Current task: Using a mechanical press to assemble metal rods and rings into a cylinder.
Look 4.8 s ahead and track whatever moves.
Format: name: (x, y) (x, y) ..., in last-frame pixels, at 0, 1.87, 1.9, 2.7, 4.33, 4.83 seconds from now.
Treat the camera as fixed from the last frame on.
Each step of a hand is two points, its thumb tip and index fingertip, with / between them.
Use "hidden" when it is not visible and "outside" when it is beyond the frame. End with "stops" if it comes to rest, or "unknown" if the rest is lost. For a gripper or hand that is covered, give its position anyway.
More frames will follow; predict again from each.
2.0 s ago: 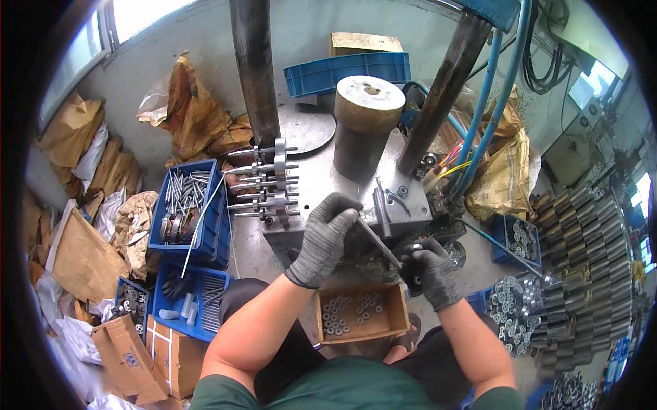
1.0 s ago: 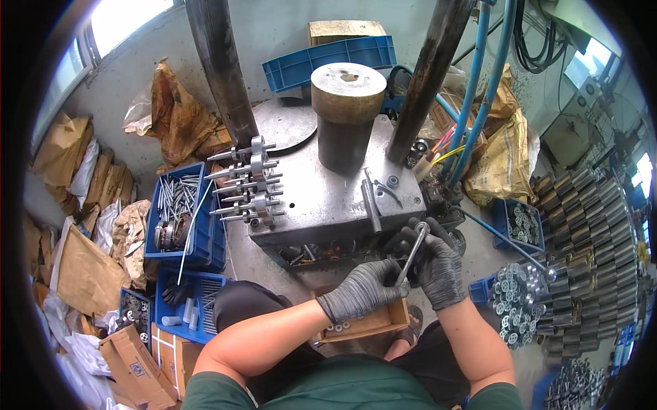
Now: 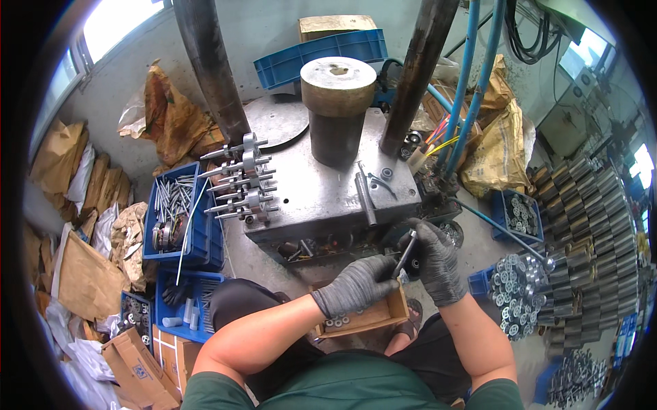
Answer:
steel shaft: (404, 256) (531, 313) (531, 314) hidden hidden hidden
left hand: (396, 285)/(398, 269) (332, 237)/(329, 232) (331, 236)/(329, 231) (320, 226)/(323, 208) (319, 234)/(324, 224) (368, 236)/(367, 223)
right hand: (419, 229)/(409, 223) (530, 319)/(534, 318) (531, 319)/(534, 317) (529, 326)/(530, 325) (522, 308)/(515, 316) (557, 322)/(563, 325)

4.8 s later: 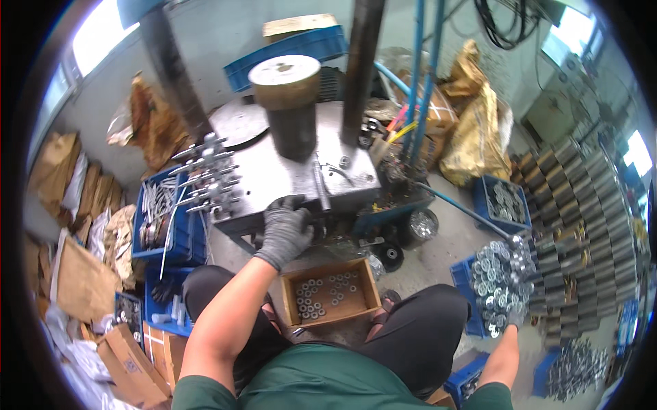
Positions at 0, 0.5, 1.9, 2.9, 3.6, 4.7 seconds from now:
steel shaft: hidden hidden (328, 250) (328, 224) (336, 230) (261, 78)
steel sleeve tube: (321, 188) (321, 188) (321, 188) (321, 188) (321, 188) (222, 41)
round perforated metal rotor: hidden (414, 258) (363, 203) (329, 103) (285, 69) (285, 69)
press lever with ball knob: (470, 213) (470, 213) (470, 213) (470, 213) (470, 213) (448, 171)
small metal ring: hidden hidden (328, 247) (323, 213) (327, 213) hidden
left hand: (308, 229)/(306, 216) (305, 235)/(297, 226) (340, 267)/(344, 262) (335, 231)/(336, 229) (337, 226)/(329, 214) (277, 81)/(267, 56)
right hand: (515, 303)/(522, 305) (406, 249)/(405, 254) (360, 217)/(369, 188) (326, 113)/(331, 97) (311, 79)/(317, 65) (462, 120)/(479, 97)

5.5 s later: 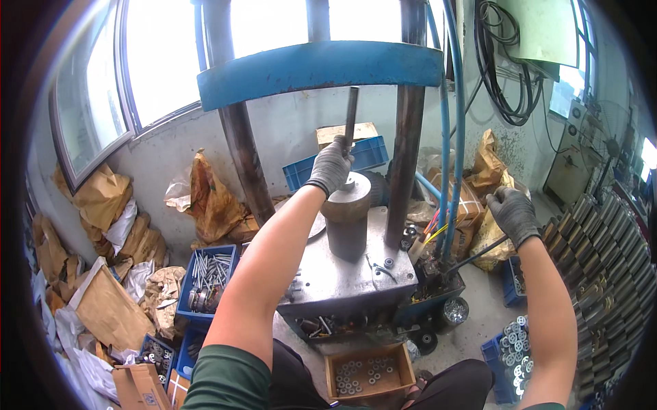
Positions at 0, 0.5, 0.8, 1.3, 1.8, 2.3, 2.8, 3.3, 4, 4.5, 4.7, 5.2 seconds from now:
steel shaft: (346, 157) (343, 156) (344, 159) (346, 159) (345, 158) (345, 160) (345, 163) (341, 166) (344, 167) stops
steel sleeve tube: (351, 113) (340, 113) (339, 116) (342, 118) (344, 117) (344, 118) (344, 123) (341, 122) (342, 125) (343, 128) stops
press lever with ball knob: (485, 251) (485, 289) (481, 287) (476, 309) (474, 310) (474, 309) (473, 295) (480, 275) (475, 303) (478, 309) (476, 304) (478, 302)
left hand: (349, 157)/(347, 145) (346, 157)/(342, 145) (345, 160)/(341, 148) (349, 162)/(349, 160) (349, 162)/(349, 161) (348, 162)/(348, 163) (351, 163)/(345, 159) (336, 156)/(334, 154) (340, 153)/(347, 155) (341, 155)/(347, 157) stops
right hand: (493, 197)/(499, 200) (505, 279)/(513, 254) (500, 283)/(507, 266) (486, 345)/(487, 342) (485, 347)/(491, 347) (486, 345)/(492, 345) (499, 306)/(501, 305) (509, 245)/(509, 239) (494, 336)/(493, 328) (488, 353)/(489, 350) (491, 339)/(489, 332) (495, 335)/(491, 327)

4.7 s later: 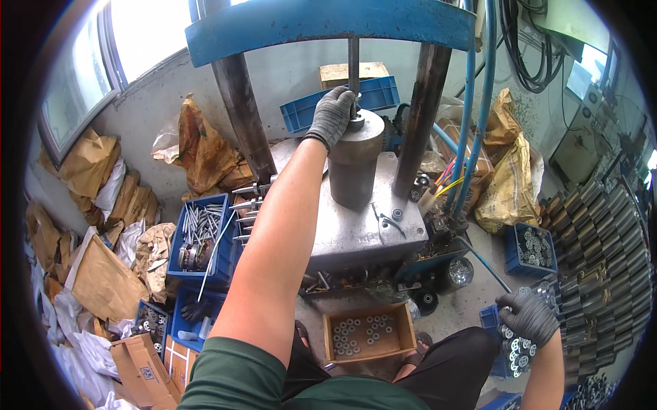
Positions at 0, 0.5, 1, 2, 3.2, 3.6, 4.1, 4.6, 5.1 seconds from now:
steel shaft: (354, 107) (355, 108) (357, 109) hidden (373, 289) (317, 255) (263, 221) stops
steel sleeve tube: (353, 65) (355, 65) (357, 65) (359, 176) (358, 229) stops
round perforated metal rotor: (355, 121) (355, 121) (355, 121) hidden (374, 311) (330, 267) (279, 222) stops
press lever with ball knob: (490, 271) (491, 268) (496, 261) (507, 222) (502, 260) stops
left hand: (351, 92)/(358, 95) (351, 93)/(359, 96) (355, 93)/(360, 92) (374, 174)/(374, 161) (375, 275)/(381, 287) (318, 251)/(323, 246) (254, 221)/(259, 214) (216, 252)/(216, 249) (225, 328)/(224, 329)
right hand: (504, 313)/(501, 304) (508, 309)/(504, 299) (523, 274)/(523, 265) (540, 171)/(542, 171) (410, 307)/(409, 297) (409, 311)/(407, 301) (406, 310)/(405, 300) (423, 292)/(418, 282) (455, 305)/(452, 302)

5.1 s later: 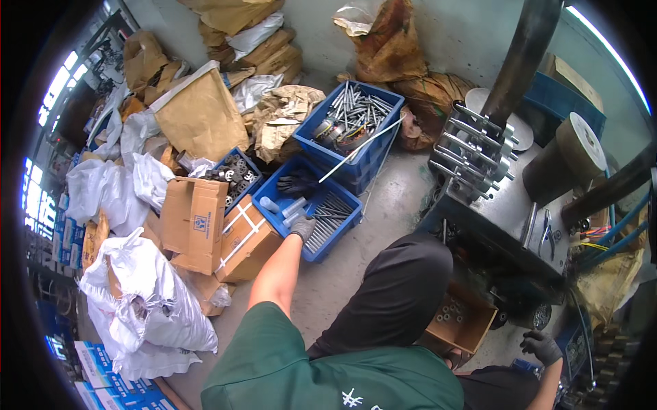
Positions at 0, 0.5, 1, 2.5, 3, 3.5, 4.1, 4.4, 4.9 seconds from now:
steel shaft: hidden hidden hidden (532, 270) (533, 263) (547, 266) (545, 274) (541, 276) (544, 281)
left hand: (315, 220)/(312, 220) (334, 214)/(328, 213) (322, 224)/(317, 225) (531, 273)/(532, 276) (527, 269)/(530, 269) (529, 276)/(536, 264) (533, 285)/(535, 279) (532, 285)/(534, 280) (534, 288)/(530, 288)
right hand: (526, 342)/(524, 338) (526, 336)/(524, 335) (529, 343)/(525, 342) (444, 310)/(448, 299) (440, 307)/(447, 296) (461, 310)/(458, 302) (561, 272)/(563, 262) (559, 277)/(561, 263) (566, 277)/(561, 268)

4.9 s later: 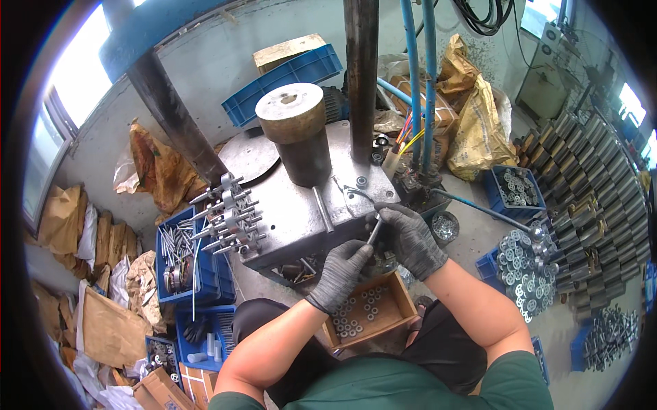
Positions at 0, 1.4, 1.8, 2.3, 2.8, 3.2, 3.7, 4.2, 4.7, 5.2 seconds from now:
steel shaft: (373, 234) (391, 178) (413, 187) (485, 251) (546, 288) hidden hidden hidden hidden hidden
small metal ring: (380, 217) (396, 164) (423, 173) hidden hidden hidden hidden hidden hidden hidden
left hand: (370, 248)/(372, 248) (372, 281)/(369, 268) (355, 270)/(353, 256) (315, 245)/(307, 223) (311, 246)/(307, 228) (307, 248)/(305, 227) stops
right hand: (386, 210)/(376, 208) (387, 163)/(388, 160) (418, 169)/(410, 176) (480, 259)/(479, 249) (545, 299)/(548, 292) (532, 291)/(533, 288) (525, 282)/(529, 281) (525, 282)/(526, 284) (530, 285)/(531, 283) (523, 292)/(532, 279)

